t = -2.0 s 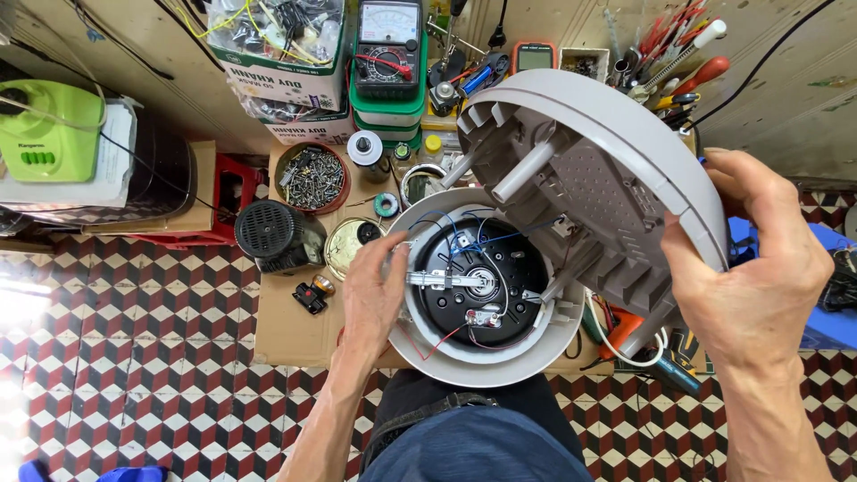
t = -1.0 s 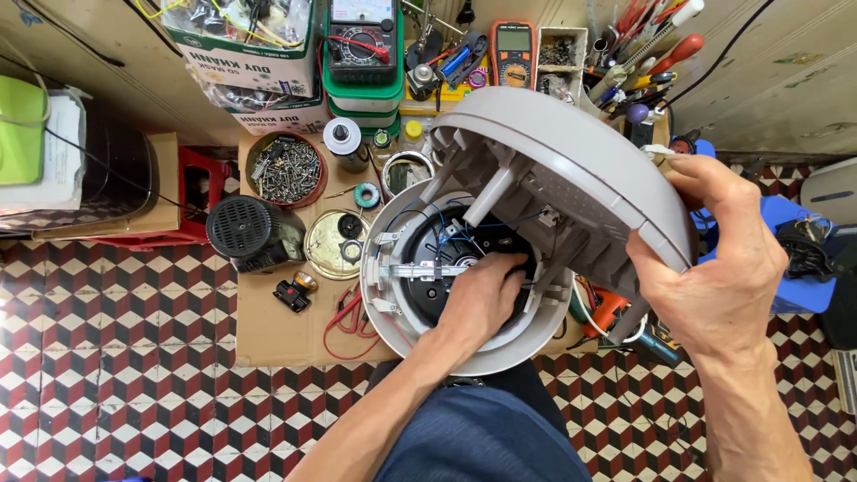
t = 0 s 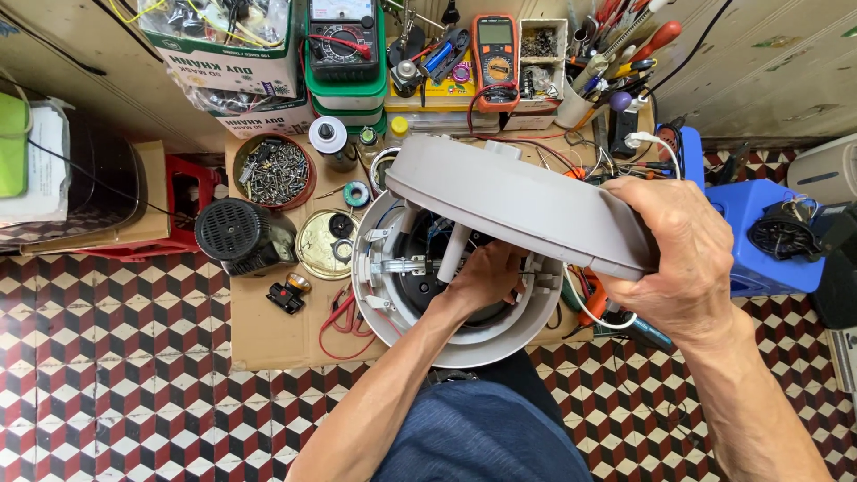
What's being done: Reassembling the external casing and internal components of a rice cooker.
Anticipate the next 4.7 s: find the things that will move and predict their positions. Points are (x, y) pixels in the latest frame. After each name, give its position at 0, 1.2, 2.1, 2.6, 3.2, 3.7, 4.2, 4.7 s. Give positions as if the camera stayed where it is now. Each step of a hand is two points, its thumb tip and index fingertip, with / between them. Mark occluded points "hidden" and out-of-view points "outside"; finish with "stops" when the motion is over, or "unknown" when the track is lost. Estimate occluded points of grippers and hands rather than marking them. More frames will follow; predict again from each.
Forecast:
grey round plastic rice cooker base cover: (522, 208) (534, 186) (534, 178) (532, 183) (529, 180) (500, 182) (478, 163) (492, 177)
left hand: (519, 253)/(525, 257) (513, 340)/(513, 297) (483, 353)/(476, 340) (468, 351)/(468, 328) (439, 311)/(437, 287) (353, 152)/(364, 134) (423, 173)/(388, 90) (386, 156)/(397, 110)
right hand: (575, 232)/(620, 187) (594, 215)/(640, 165) (595, 211)/(641, 162) (595, 221)/(637, 159) (592, 216)/(630, 151) (560, 217)/(589, 155) (539, 197)/(549, 126) (631, 275)/(703, 224)

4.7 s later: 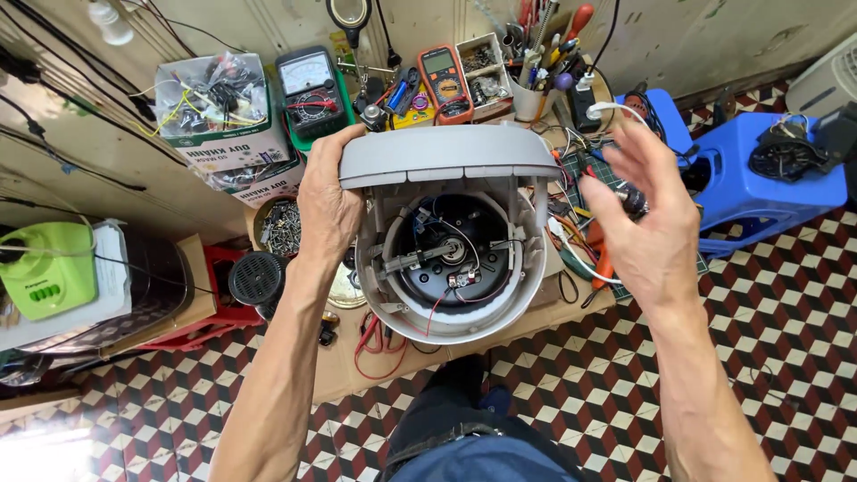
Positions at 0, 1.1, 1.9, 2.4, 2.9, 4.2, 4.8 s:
grey round plastic rice cooker base cover: (450, 158) (462, 161) (460, 185) (462, 178) (463, 187) (461, 199) (455, 210)
left hand: (363, 167)/(360, 127) (361, 176)/(376, 117) (380, 193)/(381, 139) (358, 153)/(359, 103) (343, 139)/(372, 138) (349, 141)/(379, 144) (350, 148)/(379, 151)
right hand: (577, 193)/(616, 134) (524, 316)/(535, 298) (603, 202)/(592, 191) (593, 195)/(572, 189) (585, 198)/(573, 193) (580, 206)/(565, 200) (566, 221)/(559, 212)

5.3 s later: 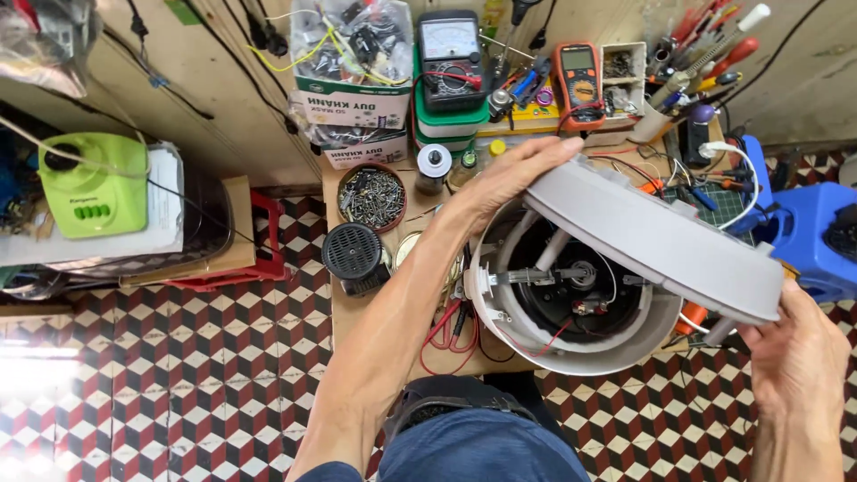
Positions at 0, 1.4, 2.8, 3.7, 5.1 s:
grey round plastic rice cooker base cover: (653, 241) (629, 217) (605, 275) (606, 280) (684, 196)
left hand: (568, 145)/(566, 146) (536, 143)/(539, 154) (523, 220)/(529, 166) (516, 219)/(526, 176) (564, 122)/(572, 111)
right hand: (784, 280)/(767, 274) (791, 247)/(758, 239) (695, 341)/(709, 324) (697, 343)/(710, 319) (823, 256)/(788, 258)

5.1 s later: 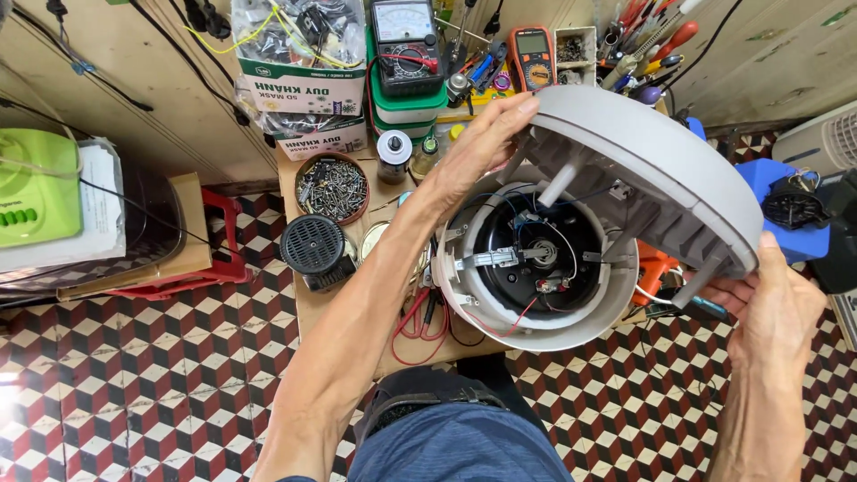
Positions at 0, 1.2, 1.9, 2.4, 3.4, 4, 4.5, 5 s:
grey round plastic rice cooker base cover: (640, 185) (622, 185) (609, 202) (612, 196) (609, 197) (605, 199) (597, 207) (590, 218)
left hand: (524, 111)/(532, 102) (505, 115)/(518, 114) (476, 210)/(481, 211) (536, 244)/(537, 209) (525, 223)/(520, 218) (518, 218)/(510, 217) (473, 212)/(486, 201) (500, 253)/(497, 245)
right hand: (765, 238)/(733, 242) (748, 249)/(728, 238) (708, 259)/(735, 218) (710, 255)/(729, 221) (703, 251)/(726, 220) (700, 255)/(726, 217) (692, 257)/(719, 216) (687, 264)/(716, 228)

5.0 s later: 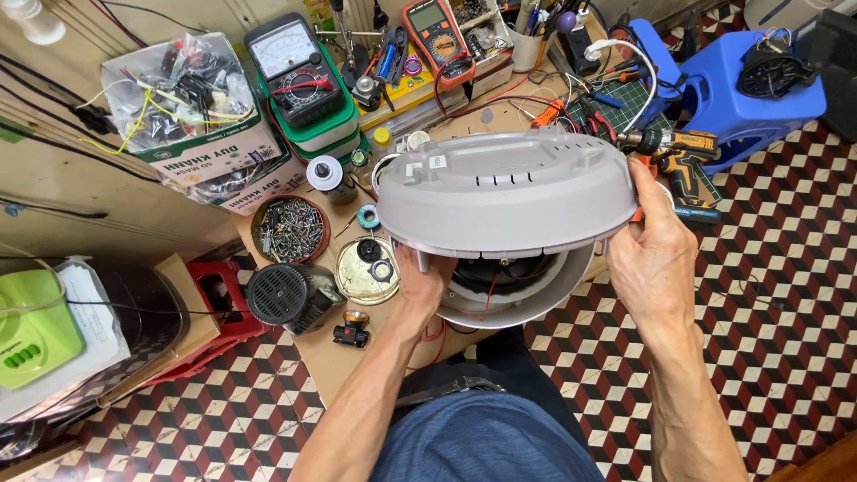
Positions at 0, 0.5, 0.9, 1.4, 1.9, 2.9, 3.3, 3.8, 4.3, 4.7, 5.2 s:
grey round plastic rice cooker base cover: (506, 191) (517, 187) (514, 185) (517, 184) (515, 184) (514, 181) (519, 164) (524, 156) (538, 147) (546, 157) (533, 247)
left hand: (453, 246)/(447, 238) (369, 257)/(374, 238) (353, 236)/(353, 216) (375, 170)/(404, 180) (375, 170)/(406, 180) (376, 167)/(401, 163) (369, 155)/(400, 152) (364, 150)/(396, 147) (358, 147)/(395, 141) (358, 151)/(395, 143) (423, 242)/(415, 219)
right hand: (614, 207)/(632, 159) (621, 201)/(638, 158) (623, 203)/(637, 155) (621, 195)/(635, 152) (620, 194)/(630, 152) (620, 187)/(631, 148) (634, 181)/(639, 142) (636, 177)/(640, 136) (646, 173)/(645, 133) (656, 187)/(661, 147) (670, 242)/(654, 234)

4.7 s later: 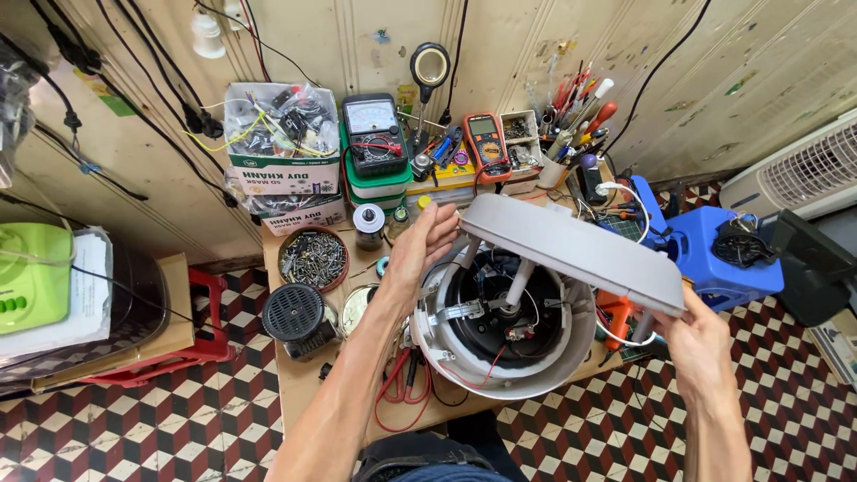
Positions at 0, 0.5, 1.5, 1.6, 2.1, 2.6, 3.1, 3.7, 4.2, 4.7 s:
grey round plastic rice cooker base cover: (573, 254) (545, 328) (538, 334) (534, 334) (531, 330) (533, 332) (539, 327) (559, 318) (573, 320) (569, 316)
left hand: (427, 208)/(449, 211) (460, 296)/(449, 277) (415, 345)/(422, 306) (412, 347)/(417, 310) (410, 351)/(413, 316) (412, 347)/(414, 316) (414, 334)/(415, 306) (444, 317)/(445, 282) (538, 406)/(544, 356) (540, 400)/(538, 355)
right hand: (656, 302)/(662, 271) (659, 353)/(645, 345) (643, 347)/(643, 319) (640, 342)/(639, 314) (633, 331)/(630, 303) (636, 328)/(632, 301) (634, 321)/(624, 298) (638, 309)/(617, 287) (649, 318)/(621, 308) (653, 318)/(625, 310)

